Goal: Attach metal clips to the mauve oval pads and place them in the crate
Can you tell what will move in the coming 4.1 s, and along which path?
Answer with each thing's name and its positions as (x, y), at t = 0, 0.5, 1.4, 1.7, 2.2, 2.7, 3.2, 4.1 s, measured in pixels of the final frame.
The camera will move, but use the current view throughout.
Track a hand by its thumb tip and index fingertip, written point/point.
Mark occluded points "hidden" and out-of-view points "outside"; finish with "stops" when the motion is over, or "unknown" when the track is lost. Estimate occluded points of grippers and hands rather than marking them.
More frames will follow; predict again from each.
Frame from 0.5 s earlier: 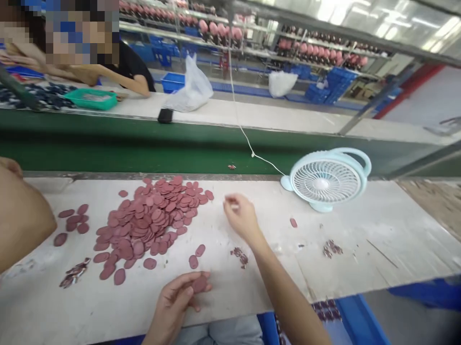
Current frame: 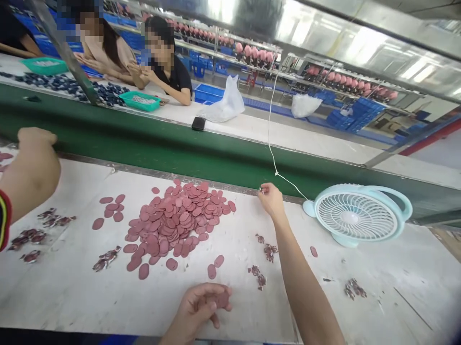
clear plastic glue bottle: (309, 279) (309, 279) (303, 329) (299, 329) (303, 331) (318, 304) (310, 285) (310, 285)
mauve oval pad: (220, 299) (220, 300) (252, 313) (251, 311) (250, 311) (248, 309) (237, 304) (238, 307)
small metal clip: (261, 281) (261, 281) (261, 281) (261, 281) (261, 281) (261, 281) (261, 281) (264, 291)
left hand: (219, 301)/(224, 293) (217, 299)/(221, 291) (251, 315)/(253, 302) (249, 314)/(253, 302) (249, 314)/(251, 301) (246, 311)/(250, 299) (232, 305)/(237, 294) (235, 305)/(239, 295)
right hand: (256, 192)/(259, 190) (322, 297)/(299, 276) (284, 315)/(285, 302) (279, 313)/(282, 302) (285, 314)/(285, 301) (316, 300)/(303, 288) (282, 299)/(280, 285) (265, 294)/(260, 285)

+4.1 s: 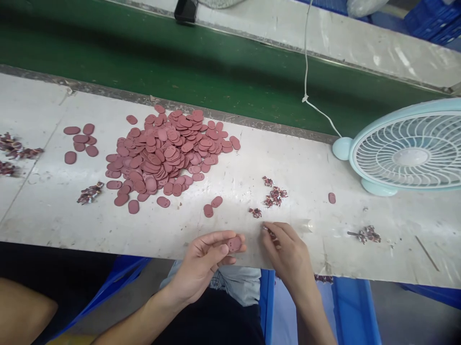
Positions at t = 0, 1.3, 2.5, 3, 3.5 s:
mauve oval pad: (233, 244) (249, 255) (287, 310) (270, 299) (297, 300)
mauve oval pad: (208, 211) (208, 211) (195, 217) hidden hidden
small metal clip: (266, 230) (256, 249) (284, 304) (270, 296) (297, 299)
left hand: (230, 243)/(235, 234) (244, 260)/(244, 262) (210, 220)/(199, 213) unknown
right hand: (266, 234)/(262, 225) (257, 258)/(252, 250) (284, 304)/(281, 304) (266, 295)/(265, 293) (319, 301)/(304, 295)

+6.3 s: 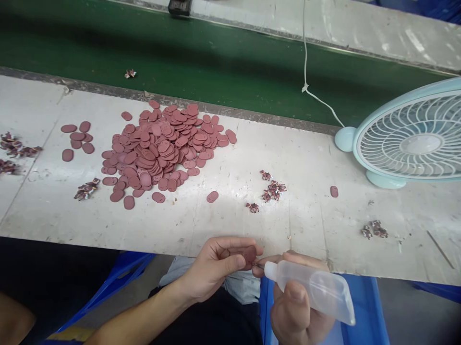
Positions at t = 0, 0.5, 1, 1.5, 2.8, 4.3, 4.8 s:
clear plastic glue bottle: (311, 287) (316, 284) (306, 223) (312, 221) stops
mauve oval pad: (248, 256) (248, 256) (242, 253) (226, 239) (243, 249) (271, 294) (273, 293)
small metal clip: (252, 207) (252, 207) (252, 207) (252, 205) (248, 244) (268, 290) (270, 288)
left hand: (247, 261)/(255, 243) (247, 262)/(259, 245) (240, 257)/(248, 240) (223, 241)/(229, 228) (240, 252)/(238, 258) unknown
right hand: (293, 277)/(290, 256) (297, 274)/(291, 255) (326, 225)/(314, 215) (255, 213)/(250, 202) (248, 256)/(246, 247) (272, 294)/(272, 291) (273, 292)/(274, 289)

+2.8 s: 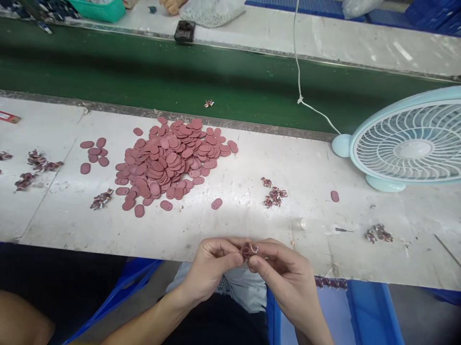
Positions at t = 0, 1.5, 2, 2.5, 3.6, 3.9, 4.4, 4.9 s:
mauve oval pad: (248, 252) (279, 304) (280, 302) hidden hidden hidden hidden hidden
mauve oval pad: (216, 203) hidden hidden (209, 227) (202, 231) (209, 230) (206, 223) (213, 232)
small metal clip: (252, 248) (278, 301) (280, 299) hidden hidden hidden hidden hidden
bunch of metal clips: (274, 197) (274, 197) (274, 197) (274, 197) (269, 206) (267, 218) (260, 222) (260, 226)
right hand: (253, 260)/(250, 251) (279, 304)/(279, 301) (280, 301)/(281, 298) (282, 255)/(274, 253) (260, 203)/(268, 185) (257, 236)/(268, 212) (257, 223)/(269, 198) (328, 248)/(304, 235)

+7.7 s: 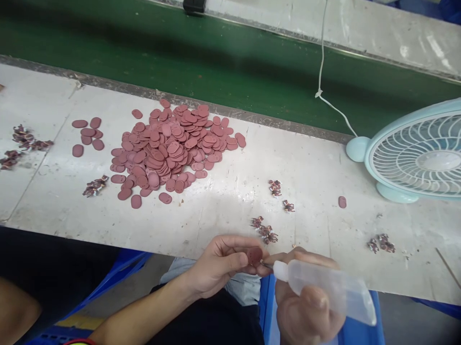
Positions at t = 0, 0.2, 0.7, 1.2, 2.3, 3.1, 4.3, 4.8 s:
clear plastic glue bottle: (326, 289) (316, 241) (323, 229) stops
mauve oval pad: (254, 256) (249, 249) (228, 235) (231, 242) (254, 265) (259, 265) hidden hidden
small metal clip: (271, 237) (271, 237) (271, 237) (273, 244) (263, 265) (265, 259) hidden hidden
handful of mauve oval pads: hidden hidden hidden hidden hidden hidden (162, 199) (220, 186)
left hand: (249, 257)/(259, 243) (245, 252)/(254, 238) (224, 238)/(231, 225) (228, 244)/(234, 230) (251, 275)/(250, 266) (255, 269)/(256, 274) (177, 229)/(175, 205) (221, 248)/(228, 211)
right hand: (353, 325)/(325, 289) (360, 255)/(348, 245) (286, 251)/(284, 238) (280, 253)/(273, 240) (262, 275)/(259, 267) (265, 270)/(263, 266) unknown

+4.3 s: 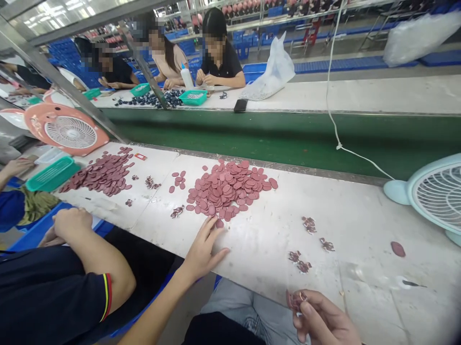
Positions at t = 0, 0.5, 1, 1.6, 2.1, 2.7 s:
handful of mauve oval pads: (218, 223) (261, 218) (276, 234) (274, 253) (276, 247) (276, 247)
left hand: (226, 249)/(226, 230) (262, 274)/(266, 241) (276, 276)/(287, 246) (279, 240)/(282, 233) (272, 225)/(278, 227) (282, 232)/(280, 229)

